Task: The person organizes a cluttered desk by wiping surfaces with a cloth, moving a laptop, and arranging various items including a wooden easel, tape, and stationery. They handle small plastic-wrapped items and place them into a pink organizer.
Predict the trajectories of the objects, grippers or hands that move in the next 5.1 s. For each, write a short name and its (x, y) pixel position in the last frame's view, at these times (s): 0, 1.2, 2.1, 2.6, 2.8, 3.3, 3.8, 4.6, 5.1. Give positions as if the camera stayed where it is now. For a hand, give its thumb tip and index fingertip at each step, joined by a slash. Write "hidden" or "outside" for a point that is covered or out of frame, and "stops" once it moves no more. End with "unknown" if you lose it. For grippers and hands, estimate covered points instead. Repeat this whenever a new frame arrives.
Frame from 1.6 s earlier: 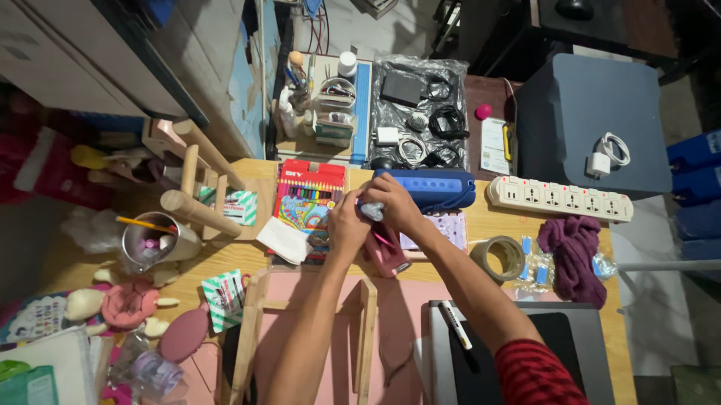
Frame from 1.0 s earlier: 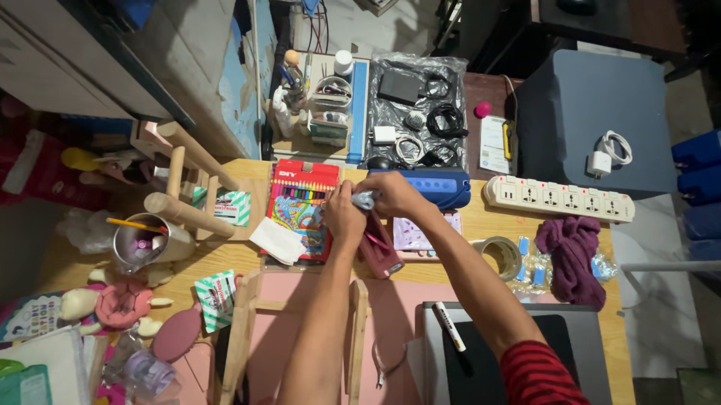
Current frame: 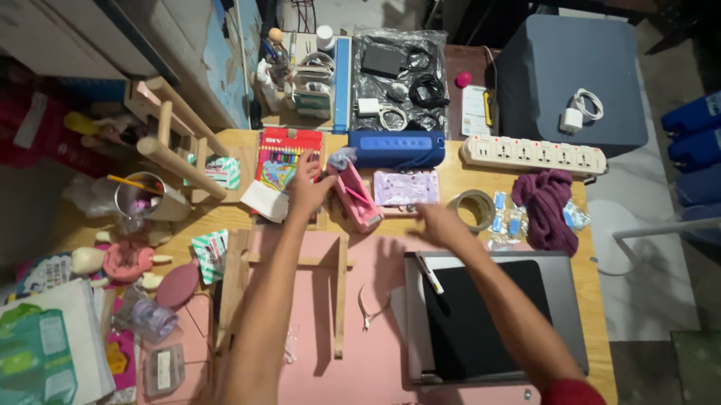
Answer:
white marker with black cap: (429, 273) (371, 175) (356, 197) (357, 202) (357, 202) (356, 201) (347, 166) stops
left hand: (335, 177)/(311, 150) (336, 184)/(341, 176) (337, 205)/(336, 197) (332, 213)/(330, 204) (345, 223)/(342, 213) (328, 235)/(325, 225) (324, 228)/(323, 219) (327, 231)/(327, 221) (302, 288)/(303, 276)
right hand: (406, 232)/(411, 210) (370, 189)/(368, 166) (371, 222)/(370, 202) (396, 213)/(388, 200) (382, 230)/(376, 209) (364, 228)/(372, 210) (351, 165)/(351, 154) (385, 219)/(380, 209) (382, 303)/(359, 293)

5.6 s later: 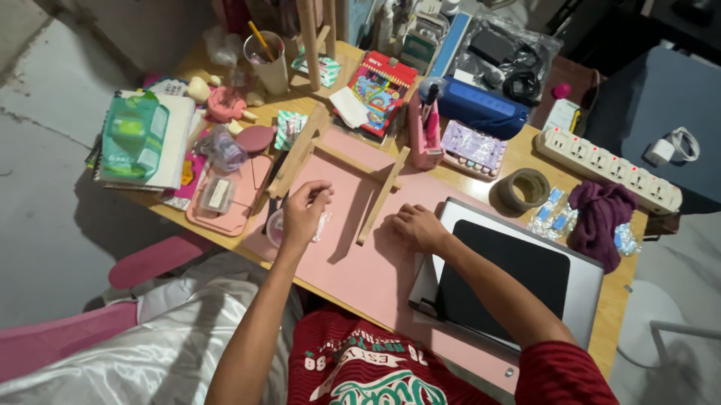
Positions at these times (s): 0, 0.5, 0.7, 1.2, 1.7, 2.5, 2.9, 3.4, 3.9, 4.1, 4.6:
small metal nippers: (413, 202) (435, 168) (441, 152) (439, 128) (429, 137) hidden hidden hidden hidden hidden hidden
gray pen: hidden hidden hidden hidden hidden (373, 121) (285, 111) (266, 68) (266, 68) (266, 68) hidden
slim dark pen: hidden hidden hidden hidden hidden (389, 110) (305, 100) (313, 85) (279, 61) (268, 61) (273, 59)
left hand: (326, 193)/(329, 185) (369, 172)/(374, 166) (381, 161)/(385, 156) (413, 143)/(417, 140) (403, 143)/(404, 137) (379, 117)/(380, 97) (286, 98)/(290, 88) (234, 61)/(236, 54) (254, 59)/(251, 44) stops
right hand: (400, 236)/(397, 227) (457, 161)/(447, 162) (452, 141)/(450, 135) (441, 127)/(445, 119) (436, 147)/(441, 133) (399, 120)/(399, 107) (309, 105)/(308, 102) (306, 88)/(306, 91) (282, 67)/(290, 64) (279, 64)/(285, 60) (280, 44)/(281, 37)

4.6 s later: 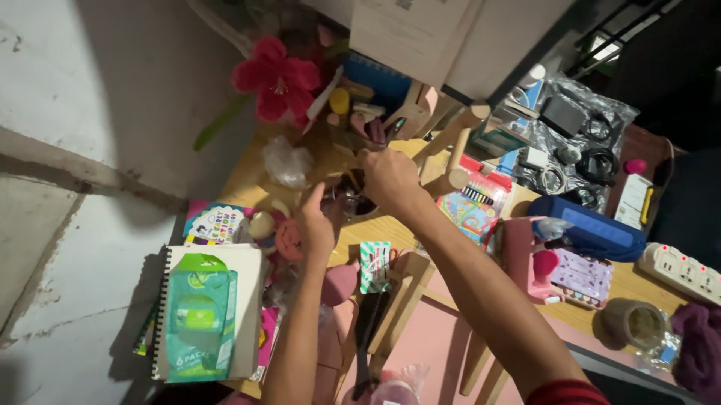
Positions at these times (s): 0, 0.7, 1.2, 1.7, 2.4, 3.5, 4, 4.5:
left hand: (339, 198)/(333, 180) (369, 246)/(370, 235) (444, 343)/(445, 335) (501, 354)/(505, 342) (512, 366)/(514, 352) (478, 254)/(469, 253) stops
right hand: (369, 174)/(367, 162) (498, 252)/(493, 248) (475, 271)/(478, 266) (473, 263)/(476, 251) (492, 269)/(489, 268) (470, 257)/(474, 244) (459, 242)/(474, 220) (453, 239)/(464, 225)

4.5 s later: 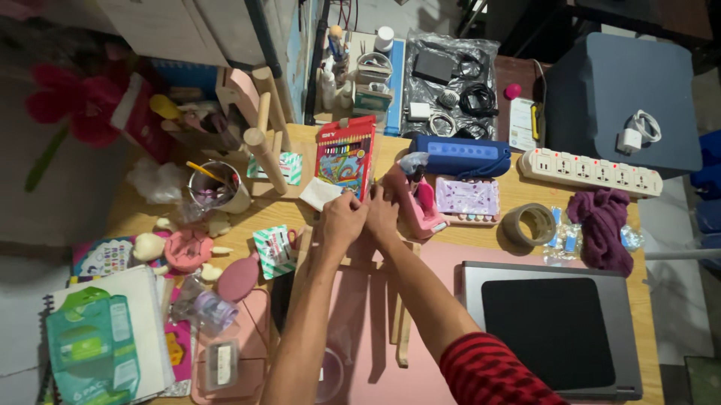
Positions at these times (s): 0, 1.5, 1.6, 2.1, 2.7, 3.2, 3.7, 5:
bunch of pens: hidden (404, 210) (414, 208) (347, 272) (368, 330) (363, 313) (296, 281) (227, 196)
left hand: (363, 203)/(357, 205) (373, 206)/(367, 209) (373, 210)/(372, 212) (324, 279)/(338, 257) (343, 303)/(358, 301) (365, 323)/(354, 309) (302, 294)/(289, 286) (213, 203)/(213, 192)
right hand: (360, 205)/(368, 189) (404, 197)/(400, 182) (411, 196)/(411, 176) (345, 278)/(358, 238) (358, 332)/(365, 338) (363, 248)/(372, 275) (309, 209)/(314, 238) (257, 206)/(252, 188)

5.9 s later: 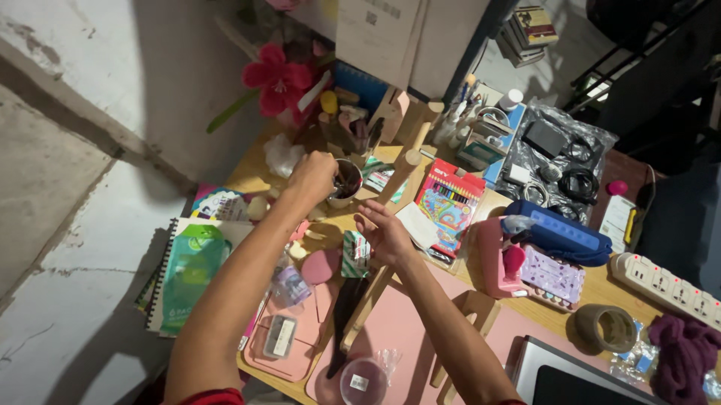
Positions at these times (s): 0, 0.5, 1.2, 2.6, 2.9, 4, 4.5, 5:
round clear plastic container: (363, 381) (363, 381) (363, 381) (357, 378) (391, 391) hidden (385, 379) (385, 379)
small clear plastic wrapper: (389, 362) (389, 362) (389, 362) (414, 370) (426, 357) (399, 218) (370, 251) hidden
crumpled translucent plastic bag: (282, 154) (282, 154) (282, 154) (282, 154) (282, 154) (287, 158) (287, 191) (402, 338)
left hand: (328, 178)/(333, 173) (319, 167)/(323, 149) (437, 339)/(442, 308) outside/(367, 379) outside/(395, 388) (301, 170)/(285, 145) (290, 195)/(275, 170) (384, 293)/(400, 283)
right hand: (369, 211)/(367, 202) (375, 208)/(370, 201) outside/(564, 366) (409, 376)/(407, 357) (425, 358)/(420, 352) (395, 220)/(393, 211) (363, 248)/(370, 218) (394, 346)/(397, 340)

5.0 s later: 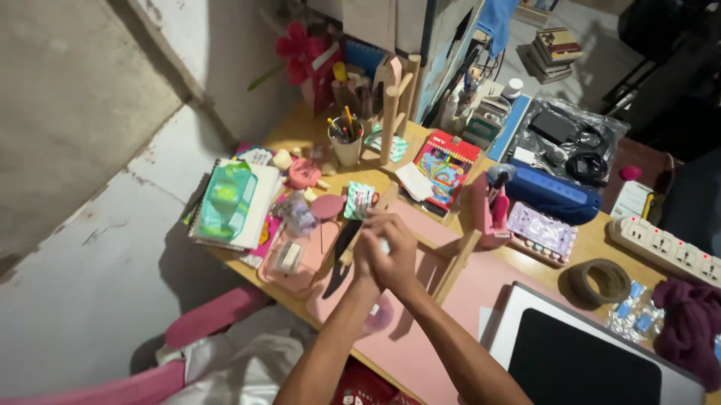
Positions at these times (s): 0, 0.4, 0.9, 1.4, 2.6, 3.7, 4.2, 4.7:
crumpled translucent plastic bag: (381, 244) (366, 213) (349, 177) (334, 144) hidden hidden hidden hidden
left hand: (375, 223)/(390, 218) (396, 252)/(408, 234) (379, 251)/(378, 229) (333, 175)/(345, 154) (341, 94)/(350, 76) (350, 98)/(353, 90) (345, 96)/(347, 84) (343, 94)/(351, 84)
right hand: (367, 232)/(371, 231) (407, 239)/(391, 244) (410, 216)/(365, 209) (384, 142)/(355, 141) (356, 116)/(362, 95) (356, 113)/(363, 95) (352, 107)/(357, 94) (357, 116)/(353, 98)

